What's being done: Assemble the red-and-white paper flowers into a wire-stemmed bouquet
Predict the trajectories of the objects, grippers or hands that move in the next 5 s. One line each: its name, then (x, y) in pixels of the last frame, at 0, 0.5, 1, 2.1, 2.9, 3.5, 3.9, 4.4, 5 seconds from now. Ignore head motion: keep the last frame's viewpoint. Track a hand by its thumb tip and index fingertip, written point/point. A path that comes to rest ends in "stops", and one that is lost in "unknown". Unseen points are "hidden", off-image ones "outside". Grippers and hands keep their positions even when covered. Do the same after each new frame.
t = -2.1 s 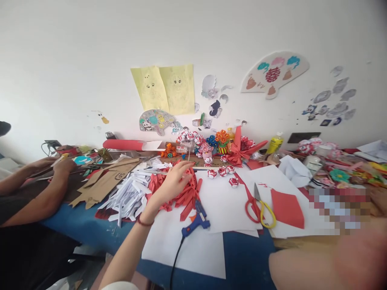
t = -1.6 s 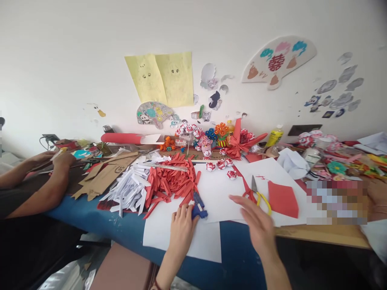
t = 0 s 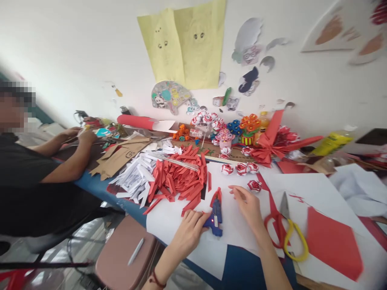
left hand: (207, 227)/(210, 213) (136, 234)/(137, 232) (142, 245)/(144, 247) unknown
right hand: (233, 188)/(229, 188) (239, 192)/(236, 189) (239, 194)/(237, 191) (238, 199)/(235, 195) (240, 200)/(234, 194) (239, 200)/(231, 196) (240, 198)/(232, 195) (238, 200)/(232, 199) (250, 212)/(242, 209)

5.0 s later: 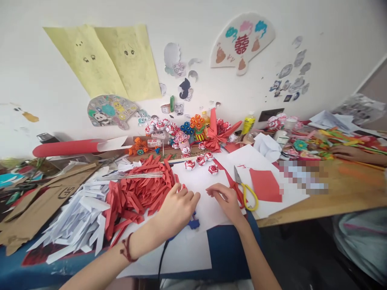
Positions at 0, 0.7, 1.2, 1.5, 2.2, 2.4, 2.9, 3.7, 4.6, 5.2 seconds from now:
blue hot glue gun: (193, 221) (188, 217) (188, 217) (183, 216) (166, 220) (167, 221) (169, 223) (164, 225) (163, 230) (182, 218)
left hand: (190, 198)/(193, 203) (181, 233)/(179, 223) (179, 229)/(180, 221) (171, 229)/(171, 221) (158, 233)/(155, 225) (159, 234)/(156, 227) (159, 235)/(157, 226) (154, 239)/(153, 229) (153, 243)/(152, 234) (169, 229)/(170, 221)
right hand: (214, 190)/(208, 191) (223, 221)/(219, 207) (220, 224)/(216, 210) (219, 223)/(214, 210) (209, 215)/(203, 203) (201, 208)/(197, 197) (194, 227)/(183, 217) (189, 270)/(174, 253) (203, 228)/(196, 212) (215, 214)/(210, 214)

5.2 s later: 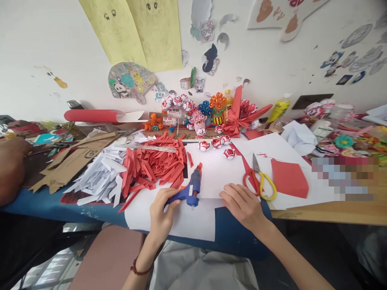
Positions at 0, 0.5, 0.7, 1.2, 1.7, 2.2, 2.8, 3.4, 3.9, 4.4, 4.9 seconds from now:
blue hot glue gun: (192, 191) (199, 188) stops
red and yellow scissors: (258, 175) (258, 175) (258, 175) (258, 175) (258, 175) (258, 175) (258, 175) (258, 172) (262, 171) (263, 168) (266, 172)
red paper piece: (290, 178) (290, 178) (290, 178) (290, 178) (290, 178) (290, 178) (290, 178) (290, 178) (292, 174) (292, 169) (292, 170)
left hand: (178, 199)/(180, 192) (189, 193)/(190, 189) (187, 197)/(189, 189) (195, 215)/(199, 208) (199, 210)/(198, 211) (196, 208)/(197, 211) (199, 209)/(198, 212) (198, 212)/(199, 212) (199, 209)/(198, 212) stops
right hand: (226, 194)/(221, 193) (216, 198)/(205, 192) (216, 196)/(204, 190) (220, 191)/(206, 185) (221, 191)/(208, 183) (219, 191)/(208, 181) (218, 194)/(208, 181) (237, 188)/(238, 177) (252, 183)/(253, 175) (258, 183)/(259, 174) (228, 202)/(226, 195)

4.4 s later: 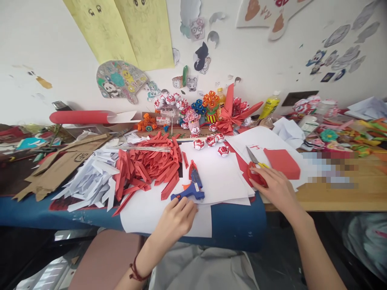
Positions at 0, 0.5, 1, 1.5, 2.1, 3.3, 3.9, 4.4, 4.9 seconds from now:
white paper sheet: hidden hidden (210, 202) (213, 197) (207, 208) hidden (148, 117) (137, 150) (137, 150)
left hand: (195, 207)/(193, 211) (193, 206)/(193, 209) (192, 203)/(193, 204) (196, 208)/(198, 207) (200, 240)/(204, 223) unknown
right hand: (252, 178)/(252, 169) (223, 199)/(221, 191) (225, 188)/(218, 189) (226, 185)/(222, 189) (228, 185)/(225, 190) (226, 187)/(225, 191) (244, 156)/(223, 150) (228, 171)/(225, 168) (228, 172)/(224, 170)

